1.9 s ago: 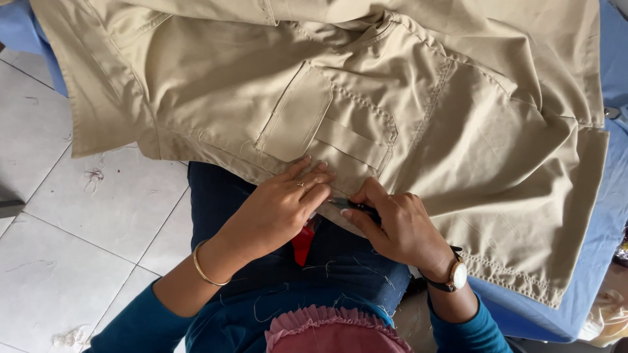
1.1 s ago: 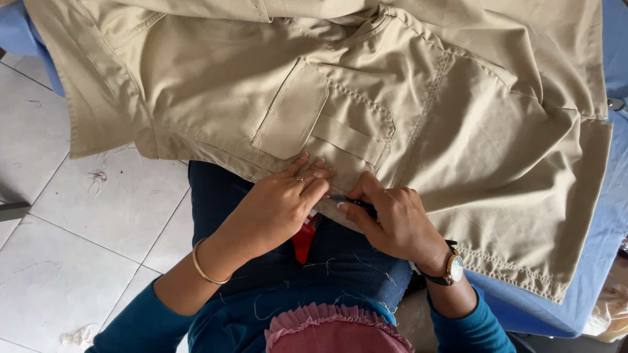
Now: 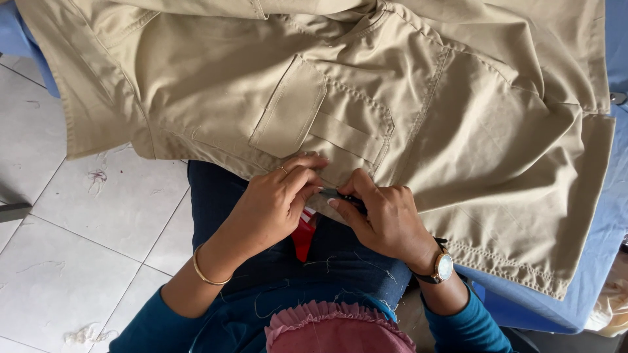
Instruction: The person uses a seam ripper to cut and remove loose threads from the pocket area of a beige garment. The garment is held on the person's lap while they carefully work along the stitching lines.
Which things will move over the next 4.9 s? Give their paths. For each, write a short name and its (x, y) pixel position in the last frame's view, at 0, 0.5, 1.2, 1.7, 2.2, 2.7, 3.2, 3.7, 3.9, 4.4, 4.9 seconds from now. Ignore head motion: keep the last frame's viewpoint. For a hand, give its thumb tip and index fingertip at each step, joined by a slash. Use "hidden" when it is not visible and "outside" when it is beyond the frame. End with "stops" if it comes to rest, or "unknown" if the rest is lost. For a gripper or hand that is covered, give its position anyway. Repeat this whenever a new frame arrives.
black thread snips with lanyard: (346, 198) (346, 197) (344, 198) (372, 220) (326, 233) (312, 234) (323, 186) (316, 120) (315, 118) (290, 151) (287, 150)
left hand: (320, 185)/(320, 186) (319, 185)/(317, 186) (321, 179)/(316, 183) (255, 212)/(248, 237) (268, 205)/(268, 178) (224, 184)/(226, 186) (258, 152)/(228, 135) (231, 163)/(235, 163) (255, 157)/(232, 141) (244, 156)/(241, 158) (254, 160)/(253, 165)
right hand: (334, 202)/(344, 194) (334, 201)/(344, 193) (332, 199)/(341, 194) (353, 232)/(357, 212) (300, 252)/(302, 214) (303, 224)/(309, 227) (300, 193)/(302, 188) (291, 115)/(298, 122) (293, 116)/(300, 123) (276, 156)/(286, 139) (274, 154)/(292, 142)

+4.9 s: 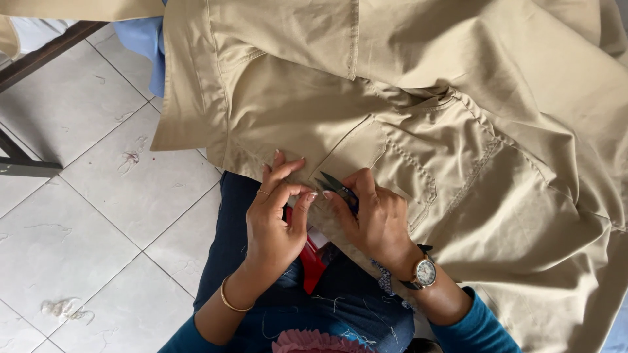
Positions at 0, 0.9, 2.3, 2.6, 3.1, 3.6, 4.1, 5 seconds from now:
black thread snips with lanyard: (342, 191) (338, 195) (397, 163) (394, 164) (378, 186) (345, 203) (345, 204) (352, 205)
left hand: (314, 193)/(311, 197) (303, 190)/(303, 196) (321, 210)/(324, 210) (327, 214)/(310, 196) (319, 196)/(322, 198) (320, 196)/(318, 201) (321, 196)/(319, 202) (320, 201)/(319, 205)
right hand: (330, 192)/(348, 185) (329, 199)/(341, 190) (402, 147)/(387, 150) (399, 148)/(385, 151) (362, 195)/(368, 176) (346, 209)/(352, 206) (347, 208)/(352, 211) (353, 206)/(355, 206)

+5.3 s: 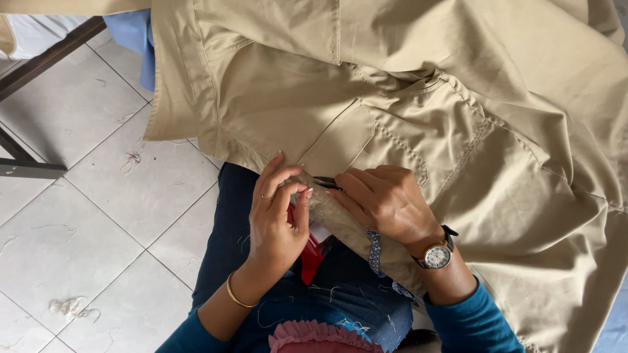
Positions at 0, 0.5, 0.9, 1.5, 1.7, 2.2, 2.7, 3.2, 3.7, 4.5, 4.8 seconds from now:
black thread snips with lanyard: (334, 183) (329, 187) (339, 191) (332, 302) (367, 256) (340, 271) (341, 288) (326, 235) (298, 218) (318, 225) (309, 221)
left hand: (306, 188)/(305, 193) (309, 183)/(309, 187) (296, 199)/(298, 212) (247, 211)/(246, 195) (290, 215)/(293, 187) (278, 214)/(290, 198) (256, 222)/(265, 228) (252, 235)/(262, 245) (263, 241)/(267, 259) (287, 211)/(292, 202) (288, 208)/(294, 201)
right hand: (334, 189)/(338, 187) (330, 195)/(334, 185) (334, 195)/(341, 184) (309, 312)/(311, 300) (357, 247)/(344, 237) (326, 267)/(327, 285) (326, 288)/(329, 306) (316, 240)/(325, 223) (292, 223)/(305, 224) (305, 229)/(321, 218) (298, 227)/(312, 217)

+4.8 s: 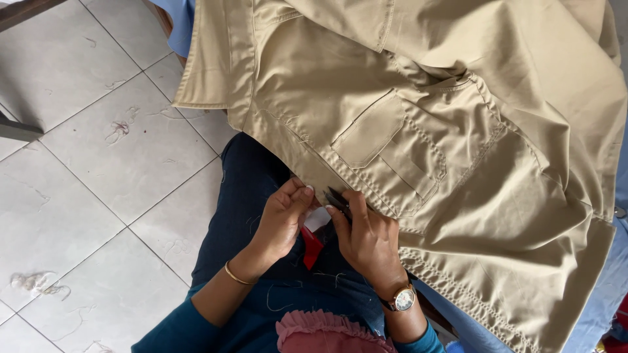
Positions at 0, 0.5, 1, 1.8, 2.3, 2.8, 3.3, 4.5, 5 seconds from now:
black thread snips with lanyard: (341, 204) (330, 210) (362, 293) (440, 301) (409, 321) (434, 264) (438, 240) stops
beige shirt: (430, 123) (431, 123) (443, 127) (437, 126) (451, 126) (463, 125) (445, 124) stops
left hand: (312, 191)/(318, 184) (310, 192)/(315, 186) (321, 204)/(325, 207) (351, 231)/(350, 238) (383, 235)/(377, 227) (408, 231)/(376, 246) (396, 233)/(389, 228) (398, 231)/(397, 212) (392, 235)/(391, 219)
right hand: (329, 208)/(344, 200) (324, 218)/(333, 218) (340, 295)/(367, 300) (415, 275)/(420, 274) (379, 313)/(385, 306) (409, 260)/(427, 248) (429, 239)/(438, 230) (432, 234)/(437, 227) (426, 241)/(439, 225)

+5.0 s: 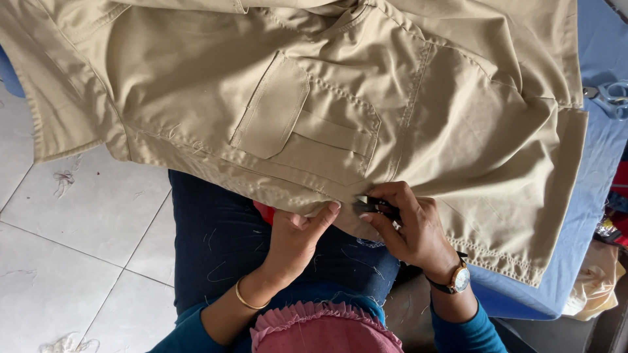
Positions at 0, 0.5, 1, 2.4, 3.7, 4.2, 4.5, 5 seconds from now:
black thread snips with lanyard: (379, 206) (372, 205) (368, 205) (356, 263) (345, 198) stops
left hand: (335, 214)/(331, 196) (335, 215)/(333, 201) (337, 212)/(334, 200) (304, 199)/(284, 237) (311, 193)/(312, 186) (311, 199)/(311, 186) (310, 201)/(310, 186) (308, 205)/(309, 193)
right hand: (362, 214)/(371, 193) (359, 210)/(370, 195) (357, 208)/(367, 200) (337, 285)/(330, 244) (329, 202)/(349, 190) (326, 203)/(347, 189) (327, 200)/(346, 189) (328, 200)/(344, 194)

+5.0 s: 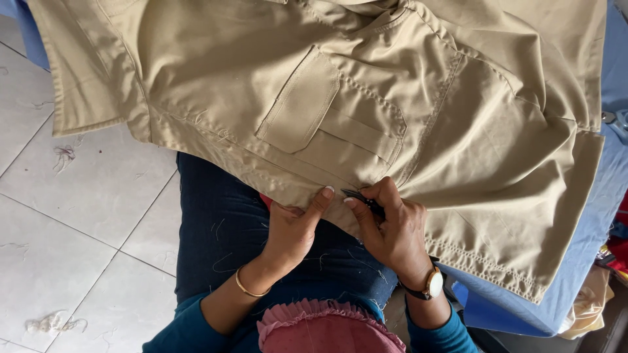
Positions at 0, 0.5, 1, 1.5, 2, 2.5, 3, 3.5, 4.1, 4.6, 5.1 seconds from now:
black thread snips with lanyard: (365, 201) (365, 203) (363, 202) (358, 199) (365, 237) (371, 211) (356, 205) (351, 204) (348, 206) (360, 207) (360, 208)
left hand: (323, 204)/(324, 192) (331, 190)/(332, 182) (329, 199)/(329, 191) (330, 190)/(330, 180) (323, 195)/(302, 226) (330, 199)/(297, 233) (337, 200)/(345, 202) (332, 199)/(340, 203) (334, 200)/(344, 202) (323, 205)/(329, 203) (326, 204)/(331, 198)
right hand: (349, 201)/(365, 197) (351, 205)/(368, 198) (350, 201)/(363, 197) (343, 201)/(360, 193) (345, 247)/(358, 186) (361, 216)/(378, 202) (348, 208)/(363, 201) (348, 205)/(358, 200) (348, 214)/(355, 209) (357, 214)/(370, 205) (358, 212)/(367, 207)

